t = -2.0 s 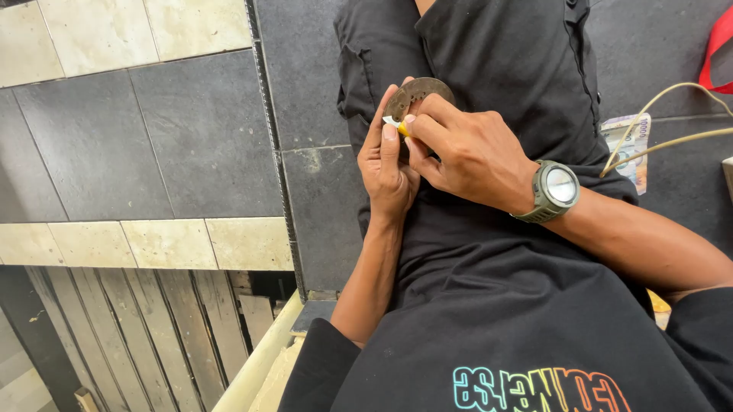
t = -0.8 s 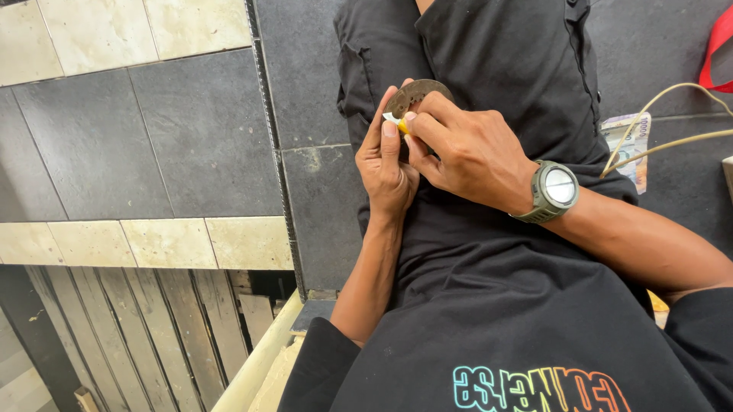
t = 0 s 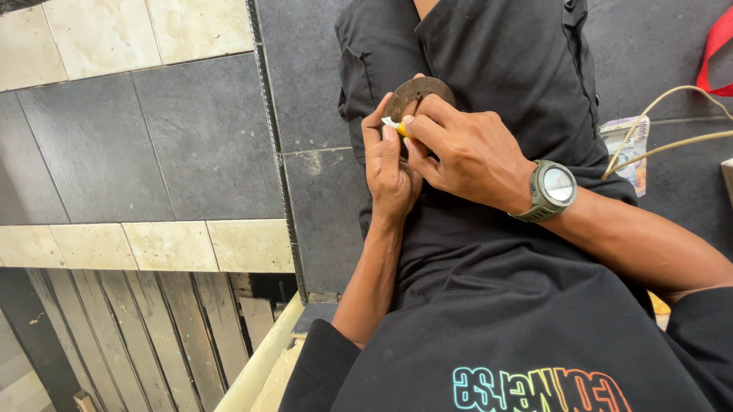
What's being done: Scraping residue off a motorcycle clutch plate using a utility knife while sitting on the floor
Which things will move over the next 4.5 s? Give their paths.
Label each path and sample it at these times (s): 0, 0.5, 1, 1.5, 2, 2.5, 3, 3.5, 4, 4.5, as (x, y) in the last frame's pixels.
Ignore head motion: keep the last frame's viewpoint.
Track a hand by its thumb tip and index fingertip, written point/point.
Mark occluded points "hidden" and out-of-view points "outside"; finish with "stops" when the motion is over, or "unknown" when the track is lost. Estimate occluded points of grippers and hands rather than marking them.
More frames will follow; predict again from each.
left hand: (387, 133)/(386, 97) (385, 124)/(390, 94) (387, 125)/(393, 94) (386, 124)/(390, 91) (384, 123)/(388, 97) (381, 125)/(386, 97) (388, 125)/(392, 84) (393, 129)/(393, 84) (409, 135)/(392, 89) (409, 133)/(394, 89)

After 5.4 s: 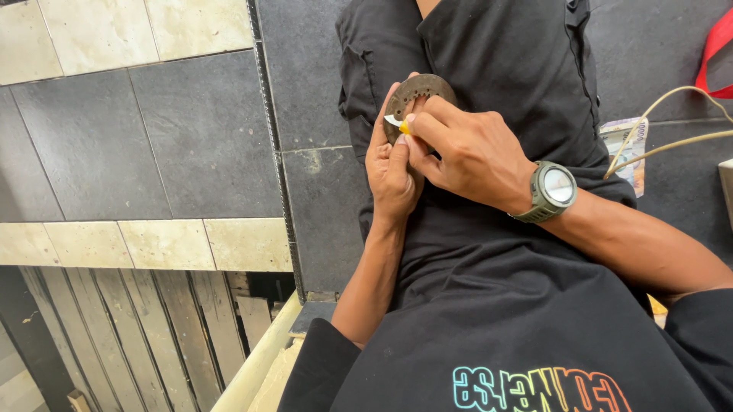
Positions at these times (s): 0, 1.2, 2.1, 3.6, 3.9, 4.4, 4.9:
dark toothed clutch plate: (420, 110) (419, 111) (422, 108) (325, 163) (371, 182) (410, 243) (424, 254)
yellow utility knife: (405, 127) (404, 128) (406, 128) outside (635, 211) (530, 197) (524, 223)
left hand: (407, 132)/(391, 87) (389, 128)/(388, 92) (396, 131)/(394, 95) (175, 217)/outside (231, 205)/(319, 9) (304, 270)/(368, 108) (328, 269)/(404, 142)

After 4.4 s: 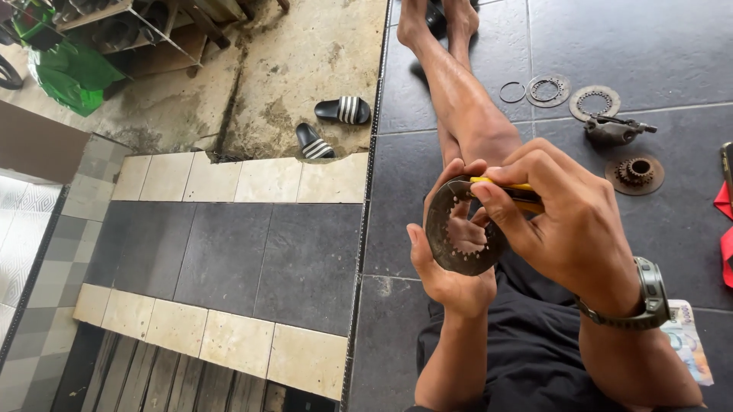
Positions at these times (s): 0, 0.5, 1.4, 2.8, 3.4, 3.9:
dark toothed clutch plate: (465, 225) (471, 227) (474, 226) (439, 199) (441, 201) (433, 204)
yellow utility knife: (515, 193) (514, 204) (494, 203) (573, 209) (587, 197) (607, 190)
left hand: (412, 228)/(458, 164) (424, 228)/(470, 171) (423, 221)/(477, 172) (371, 192)/(414, 126) (374, 193)/(419, 129) (368, 198)/(409, 133)
right hand: (478, 192)/(500, 183) (472, 202)/(497, 193) (465, 207)/(490, 206) (583, 180)/(569, 165) (608, 164)/(576, 134) (571, 199)/(572, 101)

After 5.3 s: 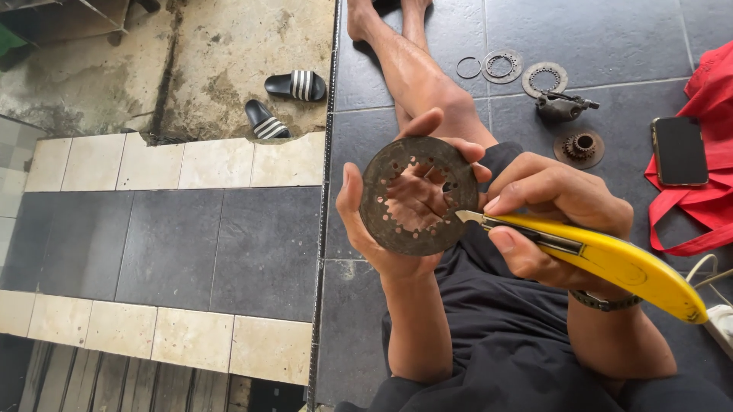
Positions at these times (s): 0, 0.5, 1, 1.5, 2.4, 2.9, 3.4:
yellow utility knife: (593, 256) (592, 267) (590, 276) (590, 276) stops
left hand: (348, 169)/(432, 112) (353, 169)/(439, 120) (356, 168)/(441, 121) (354, 167)/(443, 123) (356, 167)/(446, 123) (361, 167)/(451, 124) (367, 167)/(440, 129)
right hand: (498, 235)/(500, 209) (500, 229)/(508, 216) (501, 232)/(512, 221) (499, 231)/(514, 225) (494, 235)/(509, 227) (492, 237)/(506, 232) (492, 236)/(504, 234)

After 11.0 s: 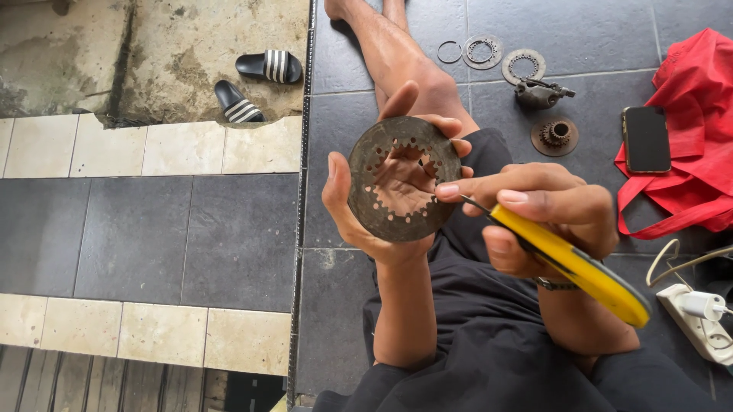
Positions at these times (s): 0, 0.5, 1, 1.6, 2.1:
yellow utility knife: (566, 259) (599, 243) (571, 250) (562, 257) (562, 257)
right hand: (500, 247)/(530, 205) (525, 219)/(558, 183) (474, 218)/(501, 202) (474, 223)/(495, 210) (472, 223)/(494, 213)

